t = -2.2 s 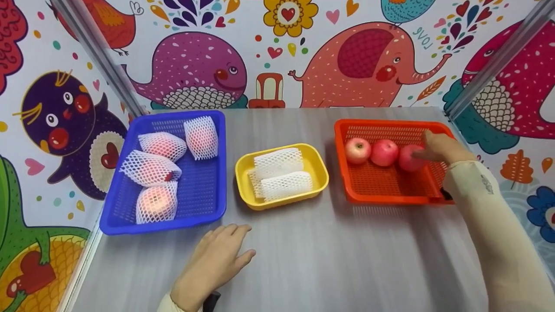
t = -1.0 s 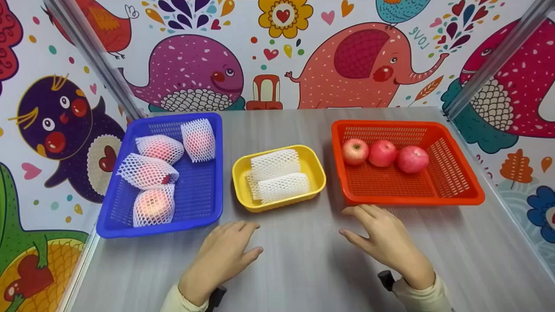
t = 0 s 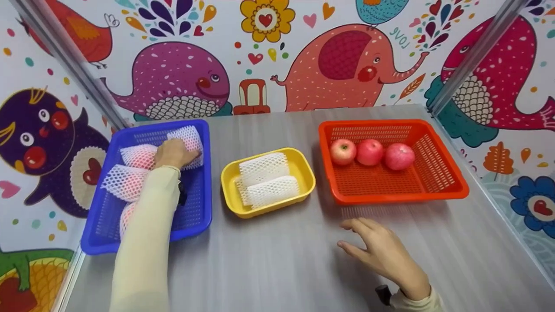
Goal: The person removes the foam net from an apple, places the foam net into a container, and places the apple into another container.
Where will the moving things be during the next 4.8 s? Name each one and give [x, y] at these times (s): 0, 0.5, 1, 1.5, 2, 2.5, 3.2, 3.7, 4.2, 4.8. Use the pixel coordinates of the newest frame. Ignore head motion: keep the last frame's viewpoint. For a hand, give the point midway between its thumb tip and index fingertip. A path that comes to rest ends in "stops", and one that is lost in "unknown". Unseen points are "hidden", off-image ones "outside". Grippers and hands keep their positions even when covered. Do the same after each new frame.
red apple: [187, 146] [188, 144] [185, 141] [206, 163] [247, 207] [279, 249] [279, 246] [288, 246] [297, 253] [304, 246]
white foam net: [187, 143] [189, 140] [187, 138] [211, 162] [253, 206] [284, 248] [284, 246] [292, 246] [299, 251] [301, 249]
left hand: [188, 156] [184, 151] [180, 143] [205, 168] [246, 211] [277, 253] [276, 249] [285, 249] [295, 252] [282, 249]
right hand: [339, 240] [341, 244] [337, 246] [334, 249] [332, 251] [330, 252] [327, 250] [316, 249] [301, 254] [312, 251]

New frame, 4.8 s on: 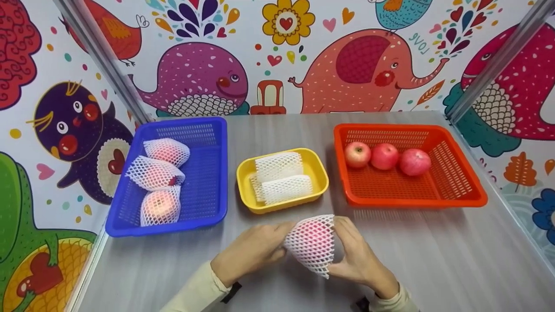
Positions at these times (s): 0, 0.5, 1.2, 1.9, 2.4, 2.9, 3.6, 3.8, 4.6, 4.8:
red apple: [314, 242] [329, 239] [396, 185] [423, 181] [422, 179] [423, 179] [423, 182] [423, 183] [419, 187] [419, 187]
white foam net: [311, 244] [307, 237] [300, 235] [297, 235] [291, 211] [287, 174] stops
left hand: [292, 244] [269, 246] [263, 242] [262, 245] [260, 221] [266, 179] [259, 190] [255, 198] [223, 218] [217, 215]
right hand: [322, 249] [331, 244] [398, 191] [424, 186] [422, 185] [422, 185] [424, 189] [425, 190] [394, 206] [384, 213]

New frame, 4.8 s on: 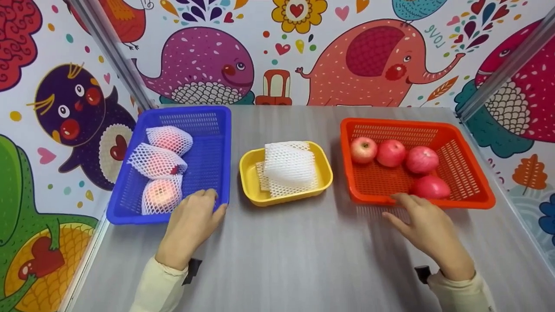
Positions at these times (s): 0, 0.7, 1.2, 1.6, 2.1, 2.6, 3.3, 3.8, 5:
red apple: [170, 140] [174, 139] [176, 139] [183, 119] [216, 144] [274, 210] [287, 236] [290, 231] [309, 248]
white foam net: [169, 140] [177, 140] [179, 140] [186, 119] [222, 144] [279, 210] [291, 236] [294, 230] [310, 248]
left hand: [219, 207] [169, 135] [172, 141] [181, 124] [217, 147] [274, 212] [287, 239] [286, 234] [304, 247]
right hand: [388, 211] [355, 243] [343, 254] [340, 254] [338, 259] [335, 260] [331, 260] [329, 251] [312, 251]

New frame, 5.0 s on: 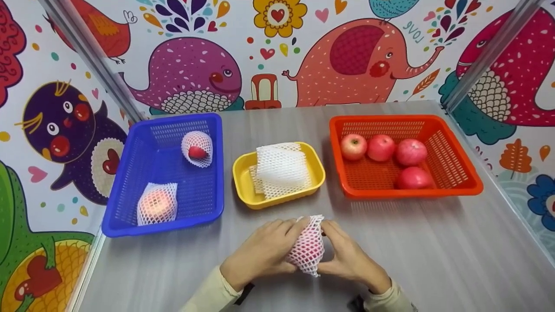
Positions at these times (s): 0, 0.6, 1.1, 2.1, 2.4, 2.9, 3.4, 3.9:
red apple: [305, 246] [313, 241] [326, 237] [328, 240] [330, 238] [331, 235] [337, 227] [384, 164]
white foam net: [307, 246] [306, 241] [269, 198] [272, 173] [266, 168] [257, 174] stops
left hand: [301, 246] [282, 242] [247, 207] [259, 190] [254, 191] [240, 208] [238, 232] [238, 237]
right hand: [309, 249] [319, 244] [326, 242] [328, 245] [330, 243] [331, 240] [340, 231] [384, 171]

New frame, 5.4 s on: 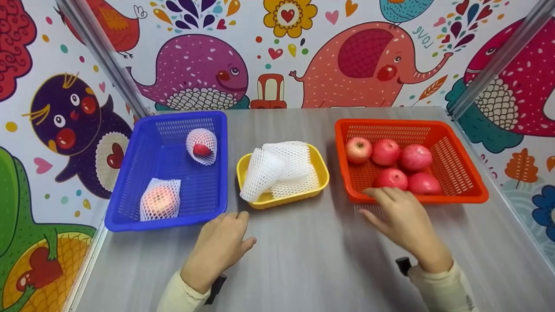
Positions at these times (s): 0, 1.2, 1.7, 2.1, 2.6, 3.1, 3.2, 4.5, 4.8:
red apple: [201, 146] [204, 147] [203, 146] [207, 142] [200, 133] [228, 159] [237, 170] [286, 241] [290, 242]
white foam net: [201, 144] [205, 144] [204, 145] [209, 145] [201, 138] [231, 162] [239, 172] [290, 242] [293, 242]
left hand: [249, 239] [198, 141] [202, 140] [201, 141] [199, 130] [231, 163] [242, 175] [290, 250] [294, 248]
right hand: [363, 206] [356, 227] [361, 228] [361, 229] [354, 230] [353, 232] [352, 233] [347, 240] [343, 241]

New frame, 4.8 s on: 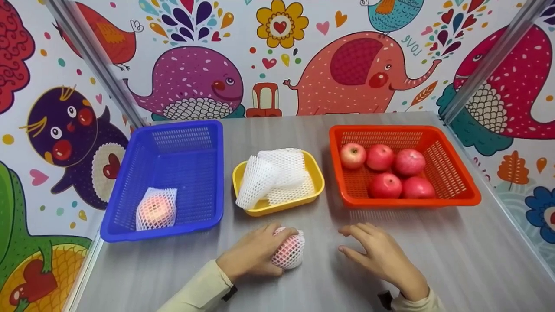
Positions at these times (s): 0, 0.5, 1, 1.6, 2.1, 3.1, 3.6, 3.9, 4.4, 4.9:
red apple: [286, 249] [296, 248] [305, 252] [316, 246] [326, 248] [325, 249] [328, 246] [330, 244] [361, 197] [360, 181]
white foam net: [289, 249] [300, 247] [307, 253] [309, 247] [275, 173] [289, 183] [280, 189] stops
left hand: [290, 254] [298, 250] [303, 252] [288, 252] [257, 188] [270, 200] [254, 215] [247, 234] [247, 237] [242, 241]
right hand: [339, 246] [316, 254] [307, 258] [319, 253] [326, 253] [325, 255] [328, 252] [331, 249] [360, 202] [363, 187]

